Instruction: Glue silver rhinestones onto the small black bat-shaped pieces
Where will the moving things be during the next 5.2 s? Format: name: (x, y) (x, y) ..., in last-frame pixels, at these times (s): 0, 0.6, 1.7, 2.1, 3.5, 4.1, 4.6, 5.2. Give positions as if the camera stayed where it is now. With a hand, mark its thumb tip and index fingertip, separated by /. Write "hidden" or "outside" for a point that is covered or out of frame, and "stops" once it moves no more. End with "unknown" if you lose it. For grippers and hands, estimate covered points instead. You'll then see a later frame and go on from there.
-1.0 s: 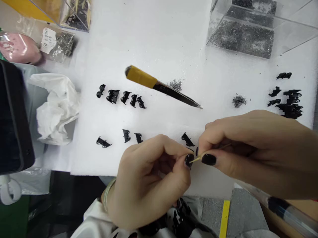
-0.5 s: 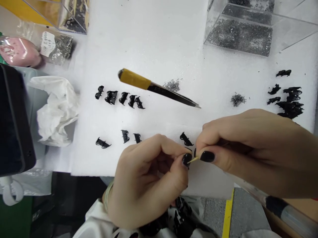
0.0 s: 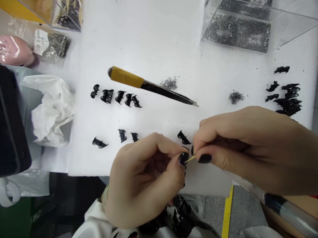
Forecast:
right hand: (201, 145)/(201, 161) (201, 149)/(205, 160) (200, 146)/(201, 161) (196, 144)/(203, 161) (206, 147)/(220, 171) (211, 142)/(229, 172) (207, 147)/(233, 170) (207, 143)/(227, 167)

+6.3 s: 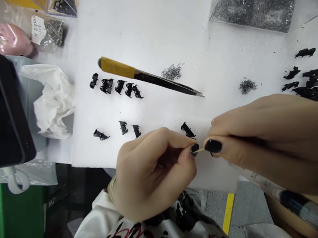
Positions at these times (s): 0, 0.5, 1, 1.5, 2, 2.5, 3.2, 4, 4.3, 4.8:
wooden toothpick: (202, 149) (218, 128) (215, 128) (233, 111) (219, 141) (216, 143) (219, 139) (224, 142) (222, 138) (222, 137)
left hand: (190, 149)/(195, 154) (189, 152)/(192, 153) (185, 155)/(199, 160) (191, 152)/(195, 158) (191, 147)/(195, 155) (189, 145)/(192, 151) (188, 148)/(197, 149) (188, 148)/(199, 149) (187, 147)/(199, 147) (185, 148)/(201, 145)
right hand: (214, 134)/(241, 162) (214, 120)/(242, 150) (188, 156)/(220, 149) unknown

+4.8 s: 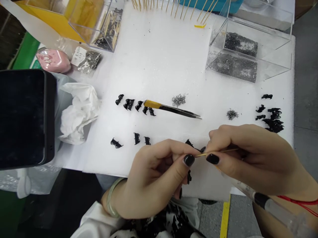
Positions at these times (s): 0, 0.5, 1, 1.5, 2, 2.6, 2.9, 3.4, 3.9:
wooden toothpick: (216, 152) (217, 152) (217, 155) (206, 155) (205, 153) (211, 151) stops
right hand: (214, 151)/(221, 165) (211, 149)/(209, 162) (217, 151)/(216, 168) (215, 149)/(225, 169) (211, 148)/(211, 163) (213, 149)/(211, 158) (214, 149)/(215, 158) (214, 150)/(213, 156) (212, 150)/(210, 158)

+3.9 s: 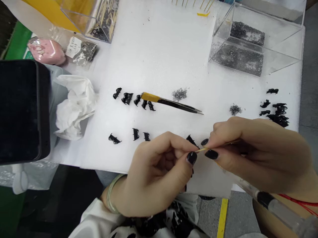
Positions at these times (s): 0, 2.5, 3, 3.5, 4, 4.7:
wooden toothpick: (214, 147) (216, 152) (216, 151) (217, 153) (217, 153) (202, 155)
left hand: (195, 154)/(201, 154) (192, 163)/(187, 170) (191, 157)/(185, 163) (189, 160)/(186, 167) (192, 159)/(185, 165) (190, 160)/(196, 163)
right hand: (215, 146)/(212, 154) (210, 151)/(211, 159) (210, 152)/(213, 162) (213, 152)/(216, 166) (212, 148)/(216, 164) (211, 145)/(230, 166)

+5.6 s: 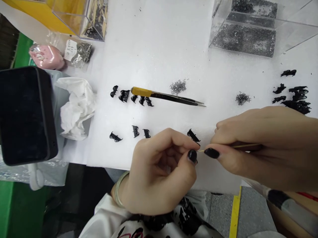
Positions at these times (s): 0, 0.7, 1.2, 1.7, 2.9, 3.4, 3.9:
wooden toothpick: (229, 147) hidden hidden (233, 146) (200, 152) (201, 150) (202, 147)
small black bat-shaped piece: (198, 145) (197, 149) (196, 150) (195, 151) (195, 158) (194, 154) hidden
left hand: (189, 149)/(200, 151) (188, 159)/(192, 164) (190, 158)/(193, 166) (191, 156)/(191, 166) (190, 159)/(186, 173) (188, 159)/(189, 168) (193, 156)/(194, 154)

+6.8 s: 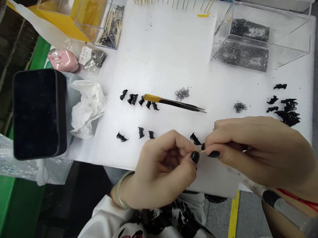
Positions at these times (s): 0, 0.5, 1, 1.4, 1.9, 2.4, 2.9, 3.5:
wooden toothpick: (205, 151) (216, 143) (217, 143) (218, 143) (215, 143) (205, 148) (241, 104) (242, 104)
left hand: (197, 153)/(197, 161) (196, 152)/(195, 159) (196, 157)/(192, 159) (197, 159)/(193, 159) (197, 159)/(194, 160) (196, 162)/(194, 161) (181, 178)/(199, 188) (177, 150)/(192, 151)
right hand: (207, 138)/(209, 152) (206, 140)/(206, 150) (206, 140)/(206, 148) (209, 139)/(207, 151) (210, 139)/(206, 149) (211, 137)/(208, 151) (233, 101)/(225, 106) (236, 95)/(223, 97)

